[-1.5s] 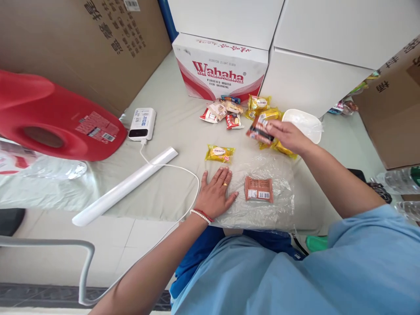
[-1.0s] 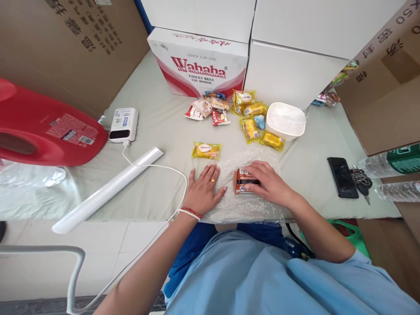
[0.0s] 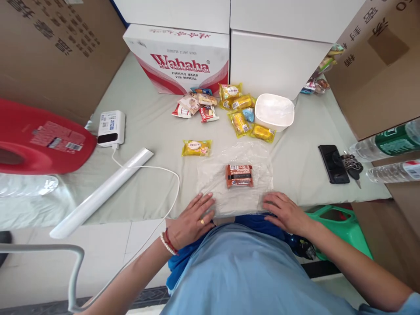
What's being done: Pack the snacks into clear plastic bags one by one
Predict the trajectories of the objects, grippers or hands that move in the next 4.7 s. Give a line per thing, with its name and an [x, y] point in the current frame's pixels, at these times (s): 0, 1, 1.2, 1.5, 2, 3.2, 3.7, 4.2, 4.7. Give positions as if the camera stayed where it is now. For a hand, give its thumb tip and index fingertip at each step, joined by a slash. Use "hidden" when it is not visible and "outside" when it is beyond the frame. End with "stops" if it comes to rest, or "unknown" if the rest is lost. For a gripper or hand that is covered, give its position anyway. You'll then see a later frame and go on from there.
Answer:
orange-brown snack packet: [240, 182] [240, 182] [242, 181] [245, 179] [246, 179] [234, 180] [235, 183] [234, 178] [233, 174]
clear plastic bag: [236, 184] [234, 170] [237, 167] [237, 167] [236, 170] [231, 177] [236, 178] [253, 169] [245, 171]
left hand: [212, 223]/[217, 216] [195, 167]/[193, 162] [229, 187]/[238, 176] [239, 181]/[245, 172] [241, 181]/[246, 172] [193, 160]/[196, 159] [211, 182]/[205, 182] [241, 174]/[246, 173] [246, 185]/[249, 172]
right hand: [267, 216]/[262, 210] [263, 167]/[265, 171] [264, 167]/[267, 172] [256, 149]/[255, 149] [231, 146]/[231, 146] [238, 185]/[227, 185] [240, 192]/[230, 180] [245, 194]/[238, 192] [258, 166]/[261, 168]

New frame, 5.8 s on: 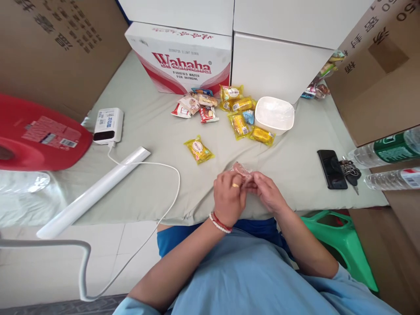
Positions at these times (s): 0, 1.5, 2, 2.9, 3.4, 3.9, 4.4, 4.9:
brown and black snack packet: [241, 174] [318, 90] hidden hidden hidden hidden hidden hidden
orange-brown snack packet: [243, 178] [317, 92] hidden hidden hidden hidden hidden hidden
clear plastic bag: [243, 173] [318, 90] hidden hidden hidden hidden hidden hidden
clear plastic bag: hidden hidden hidden [293, 105] [232, 192] [228, 201] [221, 197] [232, 200]
left hand: [244, 183]/[244, 178] [211, 201]/[217, 196] [209, 198]/[214, 194] [206, 201]/[212, 197] [227, 194]/[227, 194] [211, 188]/[210, 189] [209, 194]/[211, 189] [205, 189]/[201, 193]
right hand: [254, 173]/[245, 179] [314, 94]/[313, 100] [287, 98]/[285, 100] [292, 110]/[297, 112] [235, 195]/[238, 196] [246, 188]/[247, 185] [231, 201]/[232, 203] [251, 189]/[253, 189]

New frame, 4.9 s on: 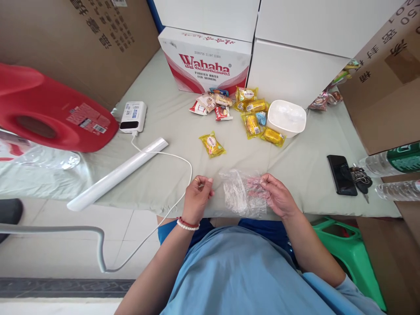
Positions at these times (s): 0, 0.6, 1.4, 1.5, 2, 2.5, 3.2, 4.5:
clear plastic bag: [241, 192] [247, 193] [238, 185] [239, 185] [251, 177] [245, 184] [234, 192] [234, 190]
left hand: [217, 179]/[212, 185] [234, 189]/[233, 183] [240, 204]/[238, 200] [248, 205]/[251, 201] [241, 178]/[237, 183] [234, 172]/[232, 177] [205, 174]/[200, 169] [213, 178]/[214, 163]
right hand: [261, 183]/[263, 184] [274, 182]/[274, 184] [272, 173]/[275, 176] [273, 173]/[276, 175] [284, 169]/[278, 171] [255, 178]/[253, 182] [276, 166]/[271, 172] [256, 119]/[255, 113]

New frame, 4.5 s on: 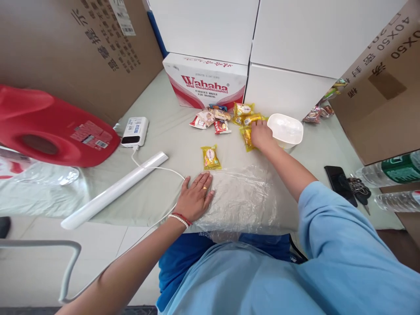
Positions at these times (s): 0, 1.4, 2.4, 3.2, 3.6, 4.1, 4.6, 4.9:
clear plastic bag: [240, 199] [240, 199] [240, 199] [240, 199] [240, 199] [227, 209] [232, 209] [230, 207]
light blue snack packet: [259, 131] [259, 131] [259, 131] [259, 131] [229, 192] [232, 193] [234, 204] [233, 201]
blue snack packet: [219, 108] [219, 108] [216, 105] [230, 186] [228, 188] [231, 189] [234, 200] [233, 197]
pink snack packet: [206, 117] [203, 112] [244, 146] stops
right hand: [254, 132]/[253, 126] [207, 123]/[203, 112] [225, 105]/[225, 104] [240, 195]/[242, 198] [230, 200]/[230, 183] [237, 199]/[227, 180] [235, 219]/[228, 191] [232, 213]/[232, 189]

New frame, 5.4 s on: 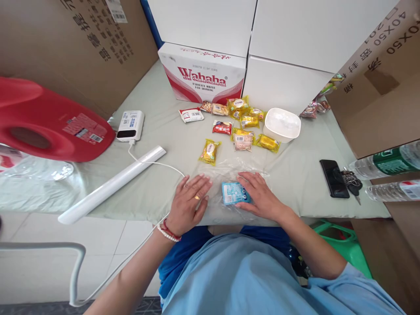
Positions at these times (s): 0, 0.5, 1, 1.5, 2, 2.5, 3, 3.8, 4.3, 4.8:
clear plastic bag: [231, 192] [236, 186] [230, 182] [241, 183] [242, 184] [236, 192] [237, 194] [247, 189] [238, 188] [232, 187]
left hand: [206, 198]/[214, 181] [209, 203]/[209, 206] [197, 190]/[193, 184] [224, 194]/[230, 189] [228, 183]/[219, 170] [210, 192]/[211, 188] [211, 187]/[204, 190] [243, 201]/[249, 192] [243, 205]/[248, 199] [233, 191]/[228, 188]
right hand: [238, 205]/[235, 180] [266, 205]/[261, 204] [256, 183]/[257, 188] [241, 170]/[231, 156] [228, 167]/[229, 167] [238, 202]/[224, 198] [239, 205]/[224, 202] [260, 187]/[258, 174] [246, 186]/[247, 189] [240, 185]/[238, 187]

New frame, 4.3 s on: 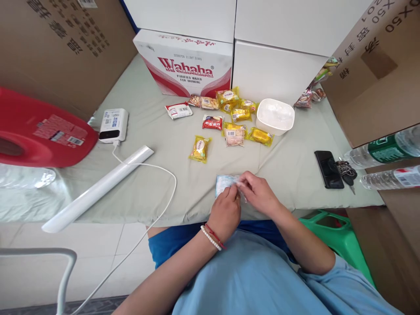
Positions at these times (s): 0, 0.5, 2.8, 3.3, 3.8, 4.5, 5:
clear plastic bag: [230, 186] [225, 184] [322, 100] [320, 100] stops
light blue snack packet: [227, 186] [224, 184] [322, 101] [320, 101] stops
blue snack packet: [227, 184] [224, 182] [322, 99] [320, 99] stops
folded clear plastic bag: hidden hidden hidden hidden hidden [283, 112] [248, 125]
folded clear plastic bag: hidden hidden hidden hidden hidden [285, 113] [249, 127]
left hand: [236, 202]/[242, 196] [225, 188]/[220, 185] unknown
right hand: [238, 183]/[239, 186] [232, 182]/[230, 184] [304, 92]/[309, 89] [314, 85]/[314, 84] [282, 118]/[280, 116] [288, 115]/[285, 118] [251, 130]/[253, 132]

